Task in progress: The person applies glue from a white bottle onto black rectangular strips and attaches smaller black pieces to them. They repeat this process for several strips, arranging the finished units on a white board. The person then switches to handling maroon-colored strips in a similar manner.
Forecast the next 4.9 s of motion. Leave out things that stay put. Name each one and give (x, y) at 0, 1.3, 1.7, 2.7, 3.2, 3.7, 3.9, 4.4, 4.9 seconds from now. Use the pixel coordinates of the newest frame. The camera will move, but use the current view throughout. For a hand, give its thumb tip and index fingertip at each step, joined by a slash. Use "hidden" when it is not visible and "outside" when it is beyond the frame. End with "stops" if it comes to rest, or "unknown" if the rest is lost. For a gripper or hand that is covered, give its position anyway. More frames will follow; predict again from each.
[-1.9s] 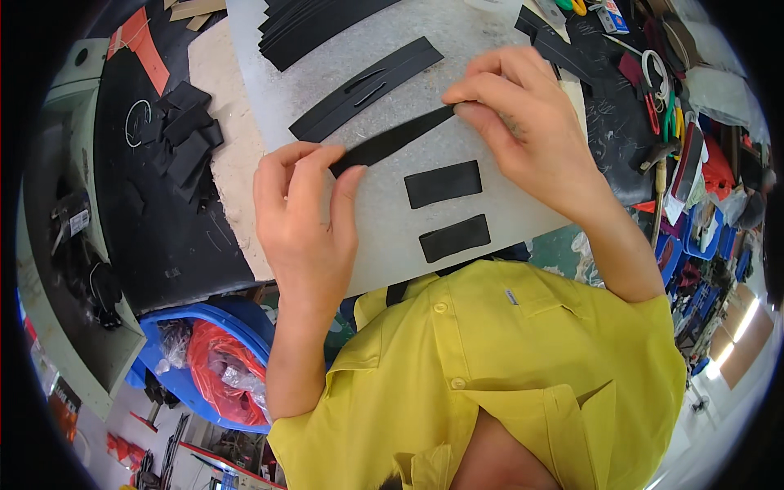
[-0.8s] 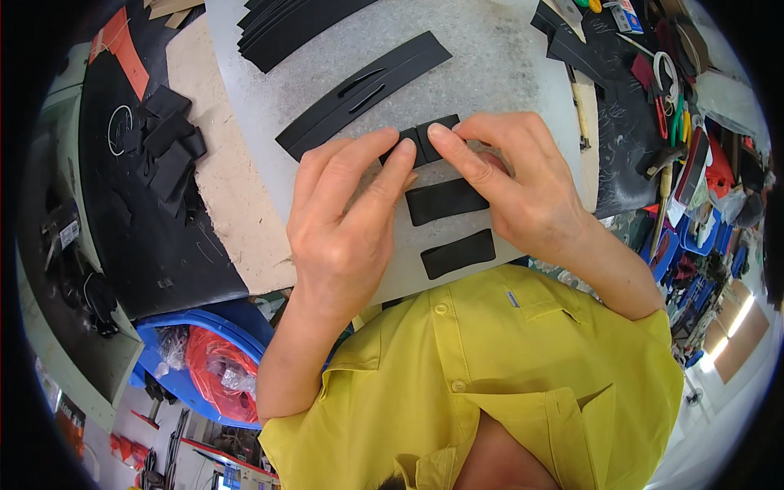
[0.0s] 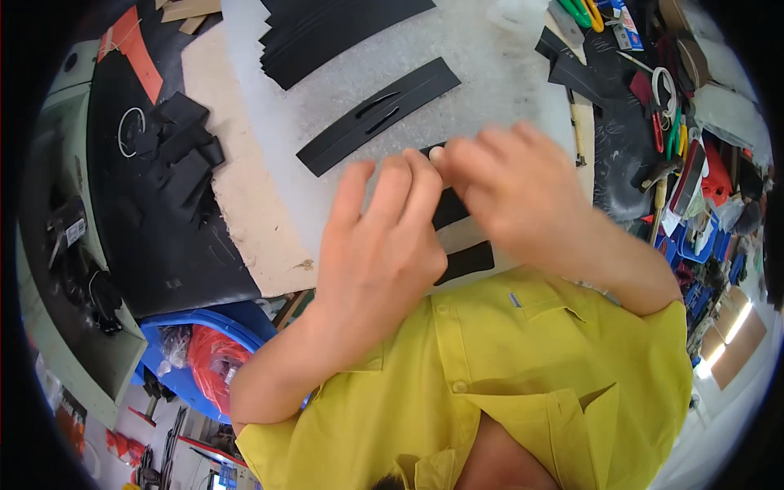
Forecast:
folded black strip: (466, 262) (466, 262) (466, 262) (466, 262) (466, 262) (447, 265) (261, 231) (237, 220) (237, 220)
folded black strip: (450, 208) (450, 208) (450, 208) (450, 208) (450, 208) (445, 211) (247, 184) (234, 178) (234, 178)
black strip: (377, 113) (394, 104) (396, 106) (393, 108) (397, 106) (344, 145) hidden hidden hidden
black strip: hidden hidden hidden hidden hidden hidden hidden (383, 129) (438, 225)
black strip: hidden hidden hidden hidden hidden hidden hidden (369, 68) (394, 74)
left hand: (403, 212)/(416, 168) (379, 135)/(375, 107) (378, 145)/(380, 111) (345, 170)/(375, 121) (360, 159)/(380, 120) (319, 173)/(309, 150) (164, 214)/(151, 208) (217, 200)/(203, 186) (351, 168)/(346, 143)
right hand: (480, 187)/(451, 162) (459, 118)/(418, 90) (461, 131)/(413, 95) (467, 138)/(419, 104) (453, 132)/(414, 109) (444, 273)/(403, 194) (280, 237)/(217, 200) (424, 111)/(401, 80) (487, 208)/(465, 204)

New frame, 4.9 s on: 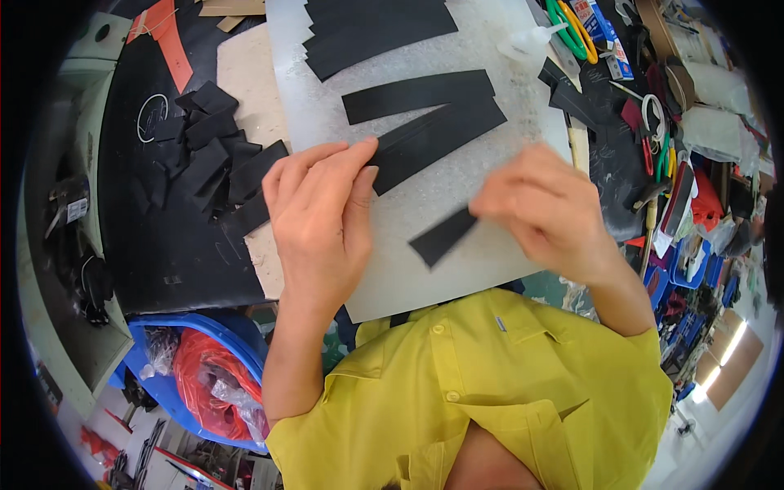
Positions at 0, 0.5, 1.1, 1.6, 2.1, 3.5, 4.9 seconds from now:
white glue bottle: (527, 42) (527, 42) (527, 42) (527, 42) (527, 42) (561, 244) (535, 249)
black strip: (451, 233) (488, 240) (488, 240) (488, 240) (488, 240) (488, 240) (495, 233)
black strip: (439, 147) (429, 142) (471, 219) (483, 199) stops
black strip: hidden hidden (441, 140) (438, 155) (461, 163) stops
left hand: (372, 175)/(372, 149) (388, 177)/(395, 151) (377, 189)/(380, 128) (382, 161)/(396, 134) (377, 110)/(390, 93) (471, 362)/(447, 289) (482, 345)/(449, 272)
right hand: (495, 220)/(477, 212) (487, 141)/(478, 121) (507, 195)/(502, 187) (488, 154)/(474, 148) (490, 126)/(501, 99) (568, 252)/(573, 234) (552, 282)/(547, 245)

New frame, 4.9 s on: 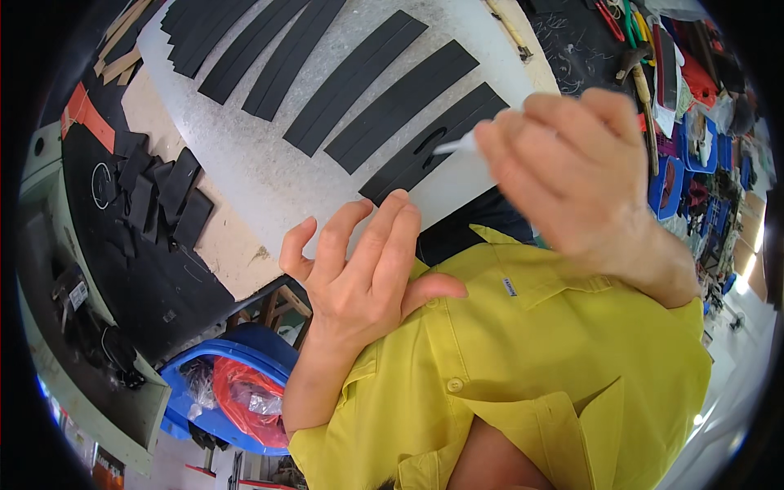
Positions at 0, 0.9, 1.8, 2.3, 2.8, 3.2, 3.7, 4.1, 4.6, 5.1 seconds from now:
white glue bottle: (480, 142) (431, 92) (382, 19) (316, 28) outside hidden hidden hidden hidden hidden
black strip: (434, 145) (429, 148) (429, 148) (429, 148) (429, 148) (429, 148) (437, 158) (443, 174) stops
left hand: (469, 285)/(397, 209) (456, 258)/(365, 160) (419, 213)/(317, 138) (377, 158)/(286, 113) (321, 166)/(287, 151) (370, 213)/(348, 194) (386, 203)/(372, 188) (428, 205)/(420, 187) (424, 209)/(431, 177) (442, 214)/(427, 183)
right hand: (529, 180)/(496, 131) (489, 121)/(454, 76) (438, 31)/outside (374, 20)/outside outside (485, 26)/outside (503, 129)/(497, 117) (486, 179)/(467, 149) (493, 185)/(457, 160) (487, 195)/(455, 162)

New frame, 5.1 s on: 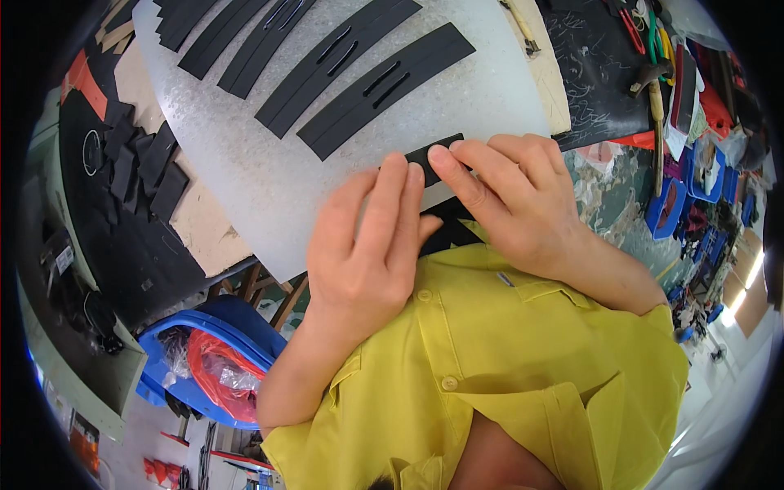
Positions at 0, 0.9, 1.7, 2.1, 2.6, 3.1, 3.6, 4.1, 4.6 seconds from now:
black strip: (386, 87) (387, 89) (404, 96) (407, 98) (404, 96) (396, 101) stops
black strip: (334, 58) (334, 58) (334, 58) (334, 58) (334, 58) (334, 58) (355, 63) (362, 58) (362, 59)
left hand: (421, 208)/(408, 173) (333, 147)/(320, 115) (391, 138)/(384, 108) (382, 139)/(398, 100) (378, 148)/(386, 105) (302, 128)/(304, 85) (312, 103)/(294, 99) (346, 99)/(350, 59) (350, 101)/(351, 60)
right hand: (473, 194)/(441, 154) (466, 67)/(449, 46) (466, 122)/(429, 78) (476, 132)/(425, 86) (467, 145)/(427, 89) (441, 33)/outside (420, 34)/(399, 14) (447, 84)/(375, 40) (438, 94)/(382, 44)

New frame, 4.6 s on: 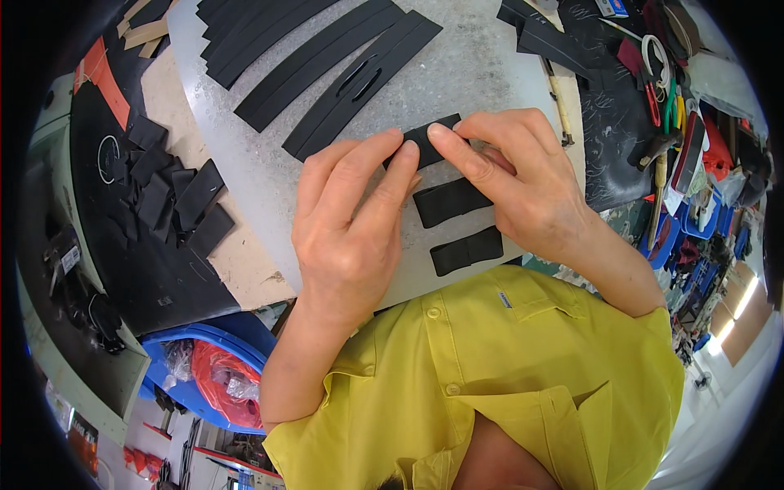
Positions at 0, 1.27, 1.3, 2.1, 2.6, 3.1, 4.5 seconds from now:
black strip: (424, 143) hidden hidden (405, 153) (405, 153) (405, 153) hidden
black strip: (360, 82) (378, 91) (379, 89) (372, 95) (368, 96) (367, 92) hidden
left hand: (405, 178)/(416, 146) (354, 126)/(345, 103) (351, 126)/(348, 102) (355, 143)/(358, 100) (355, 146)/(355, 104) (335, 145)/(351, 105) (194, 224)/(149, 205)
right hand: (481, 179)/(444, 132) (436, 104)/(410, 71) (441, 107)/(408, 73) (454, 124)/(389, 83) (427, 138)/(402, 108) (443, 110)/(400, 87) (249, 86)/(219, 42)

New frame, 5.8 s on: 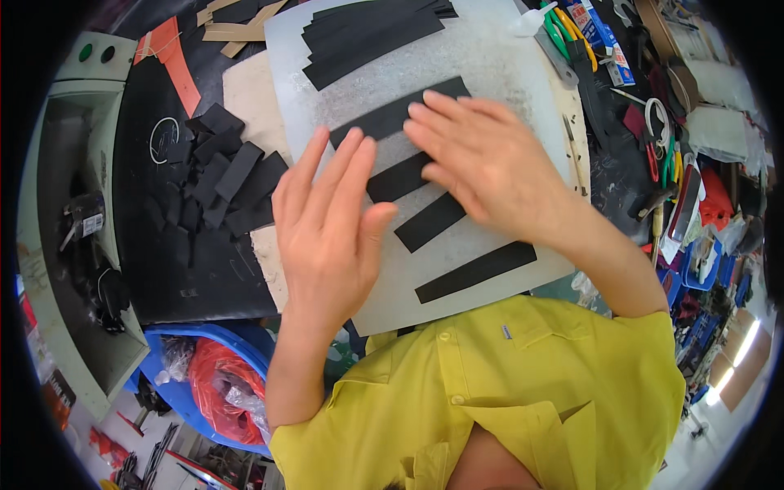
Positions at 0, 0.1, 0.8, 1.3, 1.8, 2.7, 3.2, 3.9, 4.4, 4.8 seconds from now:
white glue bottle: (528, 23) (528, 23) (566, 149) (574, 242) (495, 281) (504, 283) (506, 269) (488, 232) (458, 194) (448, 179)
black strip: (402, 178) (402, 178) (402, 178) (402, 178) (402, 178) (402, 178) (402, 178) (402, 178) (423, 182) (419, 179)
black strip: (394, 114) (412, 127) (406, 134) stops
left hand: (398, 203)/(371, 149) (430, 211)/(394, 137) (443, 347)/(430, 252) (454, 369)/(444, 297) (465, 356)/(434, 294) (463, 355)/(433, 293) (464, 358)/(433, 295) (454, 331)/(415, 257) (447, 304)/(399, 230) (443, 282)/(396, 218)
right hand: (429, 167)/(415, 127) (446, 176)/(431, 135) (509, 36)/(516, 13) (554, 244)/(568, 218) (521, 300)/(507, 271) (523, 310)/(513, 275) (527, 293)/(517, 261) (510, 265)/(500, 228) (500, 213)/(483, 177) (493, 202)/(469, 162)

